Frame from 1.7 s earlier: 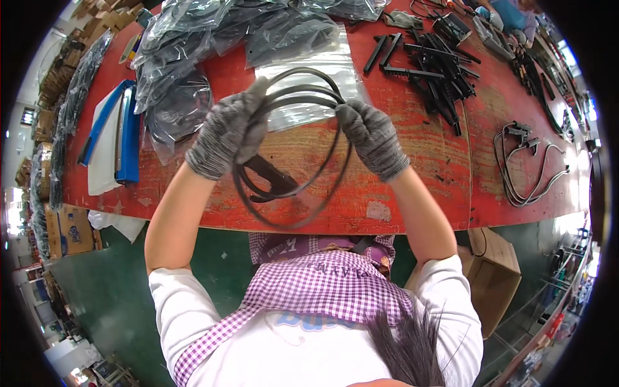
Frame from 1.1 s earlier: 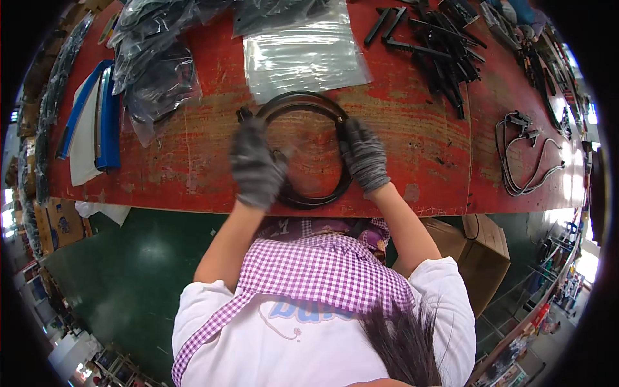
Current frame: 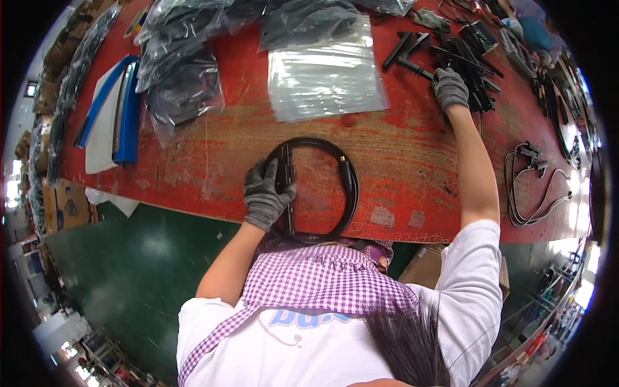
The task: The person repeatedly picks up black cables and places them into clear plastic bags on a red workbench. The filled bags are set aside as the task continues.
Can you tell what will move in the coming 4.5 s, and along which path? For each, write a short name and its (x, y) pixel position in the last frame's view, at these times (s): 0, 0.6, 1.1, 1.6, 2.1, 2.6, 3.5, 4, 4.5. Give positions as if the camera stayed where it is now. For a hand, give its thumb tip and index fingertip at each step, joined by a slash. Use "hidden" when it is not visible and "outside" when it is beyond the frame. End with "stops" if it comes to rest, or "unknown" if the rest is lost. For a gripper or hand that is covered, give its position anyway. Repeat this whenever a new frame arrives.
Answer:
black cable with electrode holder: (311, 190) (314, 197) (309, 199) (309, 199) (309, 199) (309, 199) (309, 199) (298, 207) (233, 278)
black wire brush hammer: (422, 71) (309, 199) (309, 199) (309, 199) (309, 199) (309, 199) (309, 199) (313, 209) (276, 251)
clear plastic bag: (325, 75) (325, 75) (322, 75) (321, 72) (316, 75) (317, 86) (326, 148) (299, 199) (246, 242)
left hand: (291, 189)/(272, 160) (299, 192)/(283, 162) (250, 189)/(248, 180) (300, 146)/(306, 143) (295, 115)/(300, 114) (286, 105)/(269, 91) (270, 171)/(283, 152) (275, 259)/(281, 246) (162, 195)/(168, 181)
right hand: (437, 80)/(437, 73) (332, 144)/(331, 141) (322, 75)/(329, 71) (318, 84)/(323, 75) (311, 72)/(317, 70) (317, 80)/(326, 81) (365, 194)/(358, 179) (354, 254)/(342, 242) (384, 164)/(357, 140)

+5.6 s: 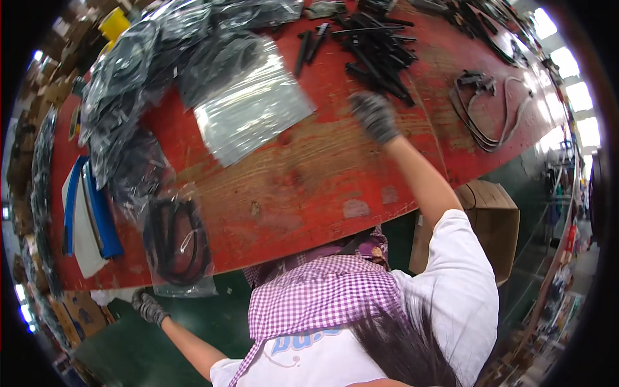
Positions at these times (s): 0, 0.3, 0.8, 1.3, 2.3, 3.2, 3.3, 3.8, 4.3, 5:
black cable with electrode holder: hidden (481, 117) (470, 114) (447, 118) (315, 165) (240, 188) (245, 225) (202, 213) (261, 173) (280, 191)
left hand: (145, 294)/(143, 288) (150, 241)/(151, 234) (145, 245)/(146, 239) (145, 238)/(147, 232) (295, 154)/(312, 196) (219, 170)/(235, 194) (174, 174)/(192, 211) (141, 165)/(158, 180) (269, 159)/(267, 158) (262, 199)/(246, 191)
right hand: (357, 107)/(354, 102) (455, 104)/(461, 98) (454, 86)/(458, 88) (437, 81)/(435, 83) (356, 111)/(340, 100) (218, 208)/(229, 168) (240, 164)/(256, 134) (317, 202)/(311, 191) (302, 106)/(284, 129) (308, 168)/(303, 147)

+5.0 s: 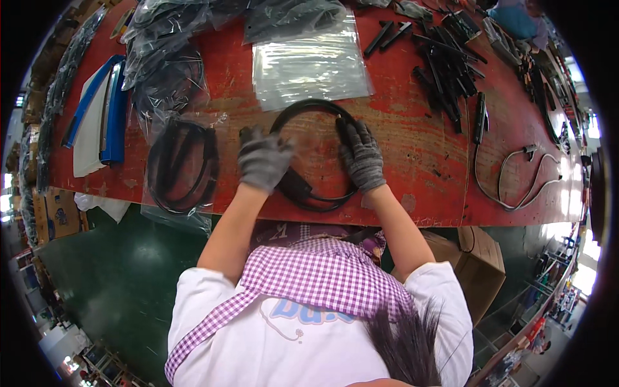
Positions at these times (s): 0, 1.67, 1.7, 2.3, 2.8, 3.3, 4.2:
black cable with electrode holder: (311, 156) (303, 176) (302, 178) (300, 177) (295, 177) (289, 176) (308, 179)
black wire brush hammer: hidden (335, 159) (331, 162) (308, 168) (309, 173) stops
left hand: (292, 155)/(279, 141) (266, 175)/(274, 152) (266, 175)/(275, 152) (269, 175)/(276, 154) (284, 177)/(283, 156) (291, 144)/(291, 131) (281, 68)/(292, 73)
right hand: (346, 146)/(351, 124) (350, 189)/(354, 177) (342, 199)/(347, 185) (313, 207)/(322, 179) (315, 81)/(316, 76) (313, 79)/(317, 74) (303, 72)/(312, 71)

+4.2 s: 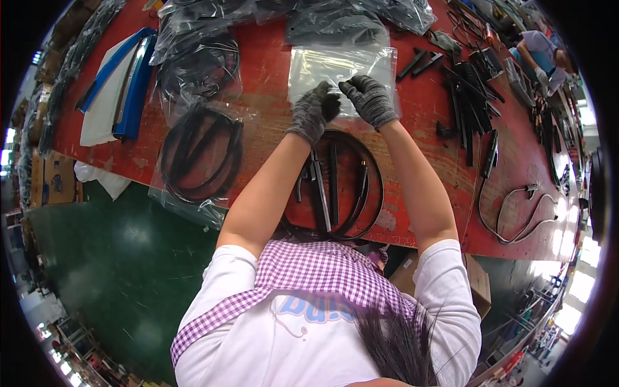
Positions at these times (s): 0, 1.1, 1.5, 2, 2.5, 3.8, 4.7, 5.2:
black cable with electrode holder: (334, 186) (334, 186) (334, 186) (334, 186) (344, 192) (220, 123) stops
black wire brush hammer: (333, 182) (333, 182) (333, 182) (333, 182) (350, 193) hidden hidden hidden
clear plastic bag: (341, 82) (337, 87) (338, 146) (339, 169) (339, 184) (221, 125) stops
black cable with electrode holder: (500, 211) (500, 211) (500, 211) (500, 211) (500, 211) (500, 211) (510, 184) (437, 159)
left hand: (322, 77)/(331, 84) (287, 95)/(285, 79) (285, 166)/(288, 151) (290, 207)/(289, 197) (245, 218)/(255, 188) (129, 155)/(128, 159) (378, 78)/(378, 72) (377, 133)/(375, 145)
right hand: (342, 85)/(349, 86) (369, 125)/(365, 107) (377, 188)/(376, 182) (374, 228)/(367, 218) (432, 200)/(428, 179) (442, 149)/(445, 143) (484, 165)/(484, 162) (420, 157)/(425, 138)

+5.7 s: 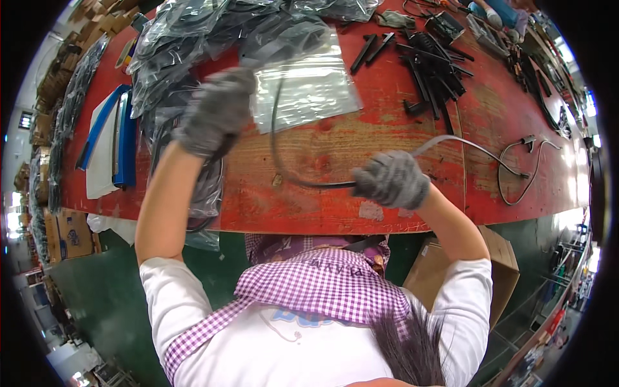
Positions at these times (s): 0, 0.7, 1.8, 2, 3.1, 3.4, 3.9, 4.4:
black cable with electrode holder: (305, 174) (232, 137) (312, 175) (313, 178) (310, 197) (310, 196) (306, 195) (314, 198)
black wire brush hammer: hidden hidden hidden hidden (427, 76) (363, 152) (312, 195) (312, 203)
left hand: (229, 96)/(236, 79) (174, 87)/(187, 112) (313, 186)/(301, 168) (285, 158)/(261, 138) (291, 193)/(273, 168) (295, 196)/(277, 169) (282, 185)/(269, 166) (308, 152)/(305, 149)
right hand: (355, 184)/(364, 169) (365, 176)/(369, 176) (346, 157)/(354, 132) (341, 162)/(337, 143) (438, 89)/(437, 99) (377, 185)/(378, 189) (305, 237)/(318, 200) (301, 94)/(305, 87)

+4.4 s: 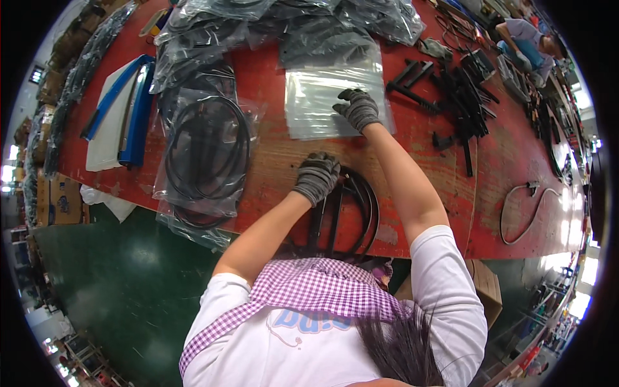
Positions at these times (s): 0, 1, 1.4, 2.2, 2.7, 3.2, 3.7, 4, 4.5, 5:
black cable with electrode holder: (334, 213) (328, 212) (328, 212) (314, 217) (278, 170) (200, 121) (222, 106) stops
black wire brush hammer: (335, 218) (335, 218) (335, 218) (320, 222) (277, 193) hidden hidden hidden hidden hidden
clear plastic bag: (337, 100) (331, 97) (337, 108) (318, 208) (275, 153) (200, 119) (221, 107) stops
black cable with electrode holder: (522, 213) (522, 213) (522, 213) (522, 213) (522, 213) (522, 213) (518, 217) (516, 216) (511, 229) (579, 210)
left hand: (336, 165)/(331, 162) (317, 100)/(316, 96) (294, 127)/(302, 107) (284, 258)/(289, 244) (157, 118)/(161, 100) (130, 141)/(127, 138) (211, 147)/(221, 135) (199, 155)/(207, 146) (268, 118)/(270, 111) (452, 145)/(466, 121)
right hand: (337, 105)/(342, 99) (346, 87)/(353, 83) (381, 134)/(378, 112) (360, 264)/(353, 251) (382, 88)/(365, 70) (299, 211)/(297, 201) (498, 197)/(501, 198) (498, 198)/(502, 205) (479, 208)/(469, 212) (572, 214)/(565, 196)

